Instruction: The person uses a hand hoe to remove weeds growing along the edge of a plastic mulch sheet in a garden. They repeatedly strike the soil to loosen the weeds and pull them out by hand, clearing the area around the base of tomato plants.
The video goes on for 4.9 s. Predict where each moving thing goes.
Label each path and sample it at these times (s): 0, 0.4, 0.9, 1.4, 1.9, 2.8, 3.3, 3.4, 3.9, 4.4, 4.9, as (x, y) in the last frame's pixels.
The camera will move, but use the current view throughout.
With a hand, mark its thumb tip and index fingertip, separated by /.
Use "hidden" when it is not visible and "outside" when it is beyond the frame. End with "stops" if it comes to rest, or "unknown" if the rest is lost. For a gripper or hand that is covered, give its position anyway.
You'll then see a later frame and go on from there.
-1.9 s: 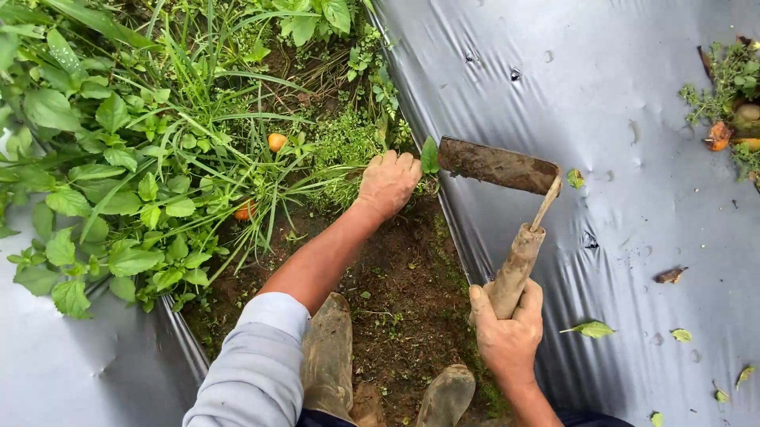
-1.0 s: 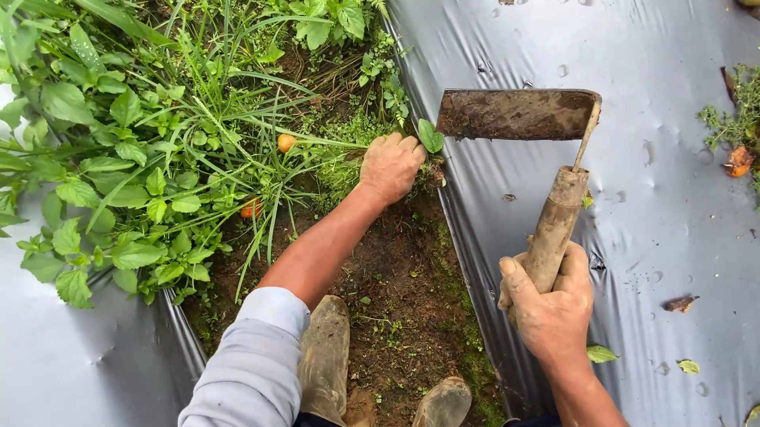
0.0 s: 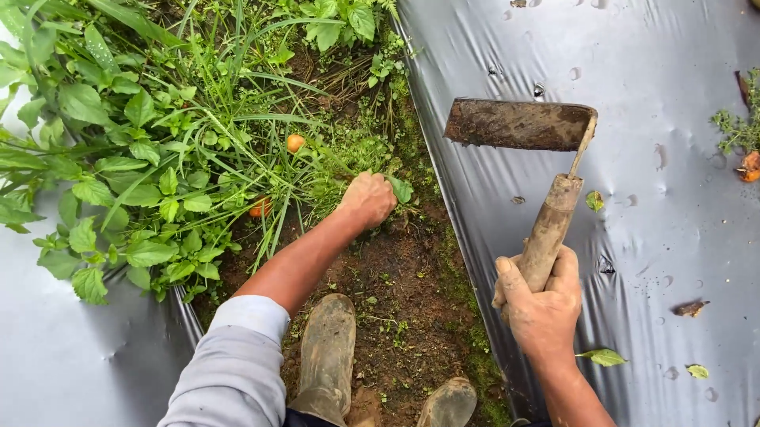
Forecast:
hand hoe with wooden handle: (565, 190) (542, 223) (547, 212) (527, 239) (485, 247) (425, 247) (424, 262) (431, 254) (405, 174) (392, 180) (388, 177)
bunch of green weeds and grass: (349, 172) (351, 164) (361, 158) (357, 162) (349, 153) (338, 155) (334, 154) (341, 154) (328, 151) (319, 156) (316, 165)
left hand: (389, 201)/(371, 206) (376, 173)/(423, 164) (417, 176)/(428, 173) (372, 184)/(418, 183) (367, 183)/(380, 182) (359, 180)/(371, 176) (342, 173)/(385, 162) (351, 165)/(403, 161) (347, 165)/(351, 167) (338, 171)/(340, 174) (338, 182)/(336, 183)
right hand: (503, 263)/(526, 254) (478, 281)/(501, 280) (479, 271)/(503, 269) (466, 293)/(486, 291) (436, 292)/(455, 290) (373, 263)/(403, 266) (384, 286)/(400, 290) (390, 276)/(405, 280) (364, 210)/(388, 210) (335, 198)/(357, 202) (339, 206)/(352, 210)

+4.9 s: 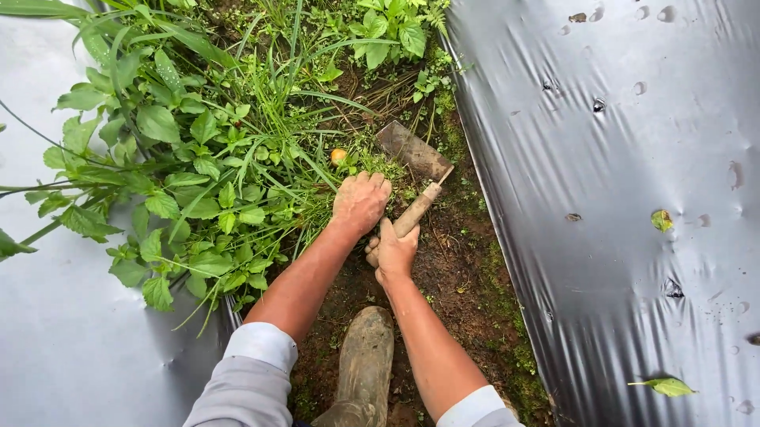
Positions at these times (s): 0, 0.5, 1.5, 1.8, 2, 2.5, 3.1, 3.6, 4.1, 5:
hand hoe with wooden handle: (432, 191) (439, 222) (439, 215) (439, 212) (444, 263) (450, 237) (452, 267) (439, 299) (437, 244) (425, 211)
bunch of green weeds and grass: (359, 178) (351, 197) (339, 216) (338, 216) (333, 221) (334, 219) (336, 220) (373, 237) (318, 221) (316, 218)
left hand: (380, 195)/(378, 196) (373, 219)/(374, 220) (347, 248)/(350, 250) (342, 247)/(346, 248) (340, 247)/(342, 251) (338, 248)/(342, 250) (336, 252)/(339, 253) (382, 275)/(413, 273) (342, 252)/(342, 255) (339, 250)/(341, 252)
right hand: (383, 219)/(395, 223) (392, 251)/(402, 253) (407, 244)/(417, 247) (399, 235)/(406, 239) (404, 282)/(411, 285) (402, 256)/(419, 258) (407, 280)/(416, 284) (394, 321)/(407, 318) (391, 258)/(402, 263) (383, 233)/(392, 238)

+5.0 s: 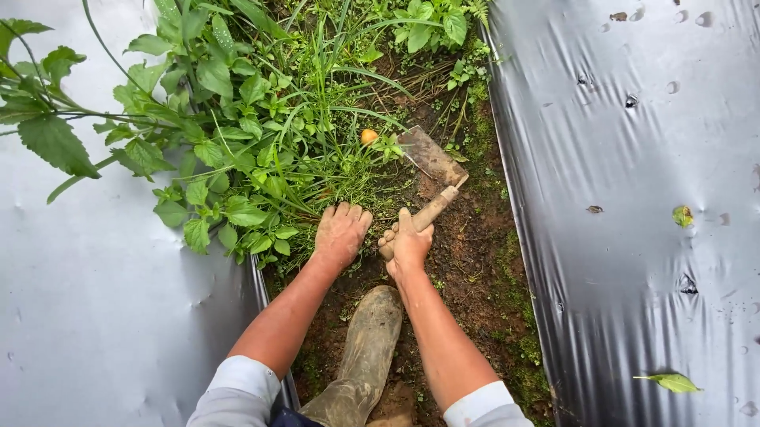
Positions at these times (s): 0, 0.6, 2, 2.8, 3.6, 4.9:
hand hoe with wooden handle: (449, 193) (417, 249) (394, 183) (415, 230) (372, 199) (364, 189)
bunch of green weeds and grass: (342, 192) (340, 200) (320, 177) (284, 245) (282, 242) (276, 247)
left hand: (360, 225)/(362, 227) (360, 231)/(397, 212) (332, 193)/(341, 179) (301, 251)/(308, 242) (313, 239)/(309, 234) (302, 250)/(302, 245)
right hand: (406, 211)/(413, 217) (387, 284)/(395, 287) (362, 221)/(372, 223) (378, 267)/(389, 267) (352, 243)/(364, 238) (337, 232)/(348, 230)

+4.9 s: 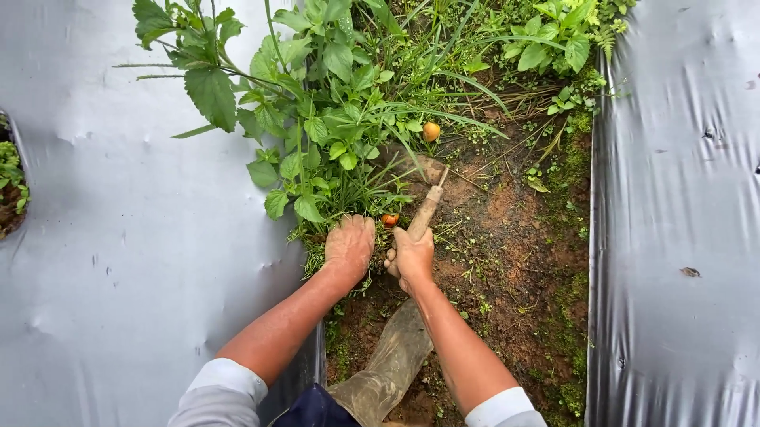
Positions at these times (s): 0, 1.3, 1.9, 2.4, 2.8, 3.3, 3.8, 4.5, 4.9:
hand hoe with wooden handle: (435, 195) (452, 210) (473, 209) (448, 256) (515, 266) (478, 277) (523, 277) (524, 285) (522, 345)
bunch of green weeds and grass: (337, 230) (338, 224) (340, 266) (356, 248) (365, 260) (380, 241) (377, 245) (386, 239) (438, 246)
left hand: (360, 239)/(361, 234) (360, 212)/(359, 195) (372, 305)/(373, 304) (386, 257)/(405, 232) (400, 277)/(418, 262) (417, 273)/(450, 257) (417, 275)/(448, 257) (423, 273)/(463, 259) (461, 294)/(504, 311)
right hand: (399, 230)/(409, 231) (419, 250)/(429, 248) (435, 245)/(444, 246) (428, 305)/(437, 300) (468, 296)/(478, 296) (455, 323)/(460, 318) (475, 300)/(483, 302) (487, 325)/(493, 322) (475, 368)/(476, 361)

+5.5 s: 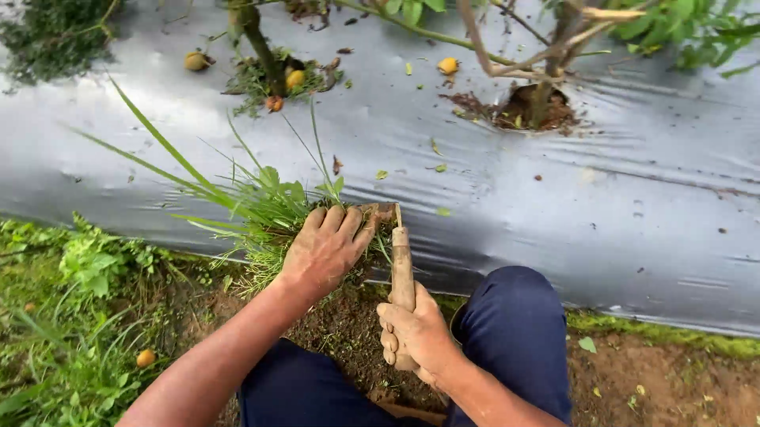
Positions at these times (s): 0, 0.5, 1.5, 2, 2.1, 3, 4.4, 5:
hand hoe with wooden handle: (400, 240) outside outside outside outside (612, 394) (639, 119) (627, 165)
bunch of green weeds and grass: (285, 219) (593, 231) outside stops
thin dry branch: (487, 65) (487, 65) (487, 65) (487, 65) (487, 65) (487, 65) (370, 186) (376, 103)
left hand: (335, 246)/(375, 216) outside outside outside/(685, 410) outside/(680, 406) (667, 391)/(662, 361) (485, 146)/(475, 152) (439, 111)/(452, 49)
right hand: (377, 307)/(394, 303) outside outside outside outside (574, 393)/(589, 398) (595, 142)/(615, 145) (573, 187)/(602, 192)

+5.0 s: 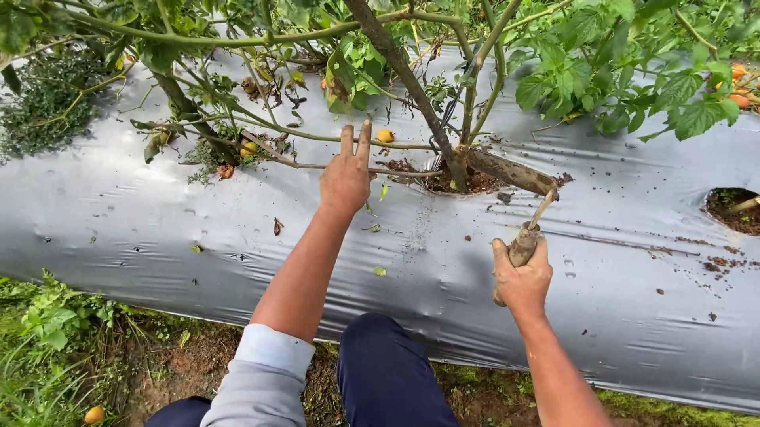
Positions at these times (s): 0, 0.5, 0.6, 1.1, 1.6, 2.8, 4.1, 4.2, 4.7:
hand hoe with wooden handle: (530, 228) (525, 229) (515, 226) (517, 152) (510, 189) outside stops
thin dry branch: (315, 167) (228, 180) (223, 184) (241, 180) (241, 205) outside hidden hidden hidden
left hand: (360, 177)/(365, 125) (295, 186)/(302, 133) (295, 194)/(301, 145) (314, 189)/(322, 184) (331, 199)/(331, 196) outside (326, 236)/(279, 212) (360, 235)/(318, 202) (343, 266)/(327, 237)
right hand: (489, 247)/(515, 252) (478, 245)/(502, 257) (466, 244)/(492, 255) (481, 177)/(498, 173) (474, 215)/(488, 216) outside (424, 274)/(436, 258) (421, 259)/(433, 239) (364, 286)/(363, 249)

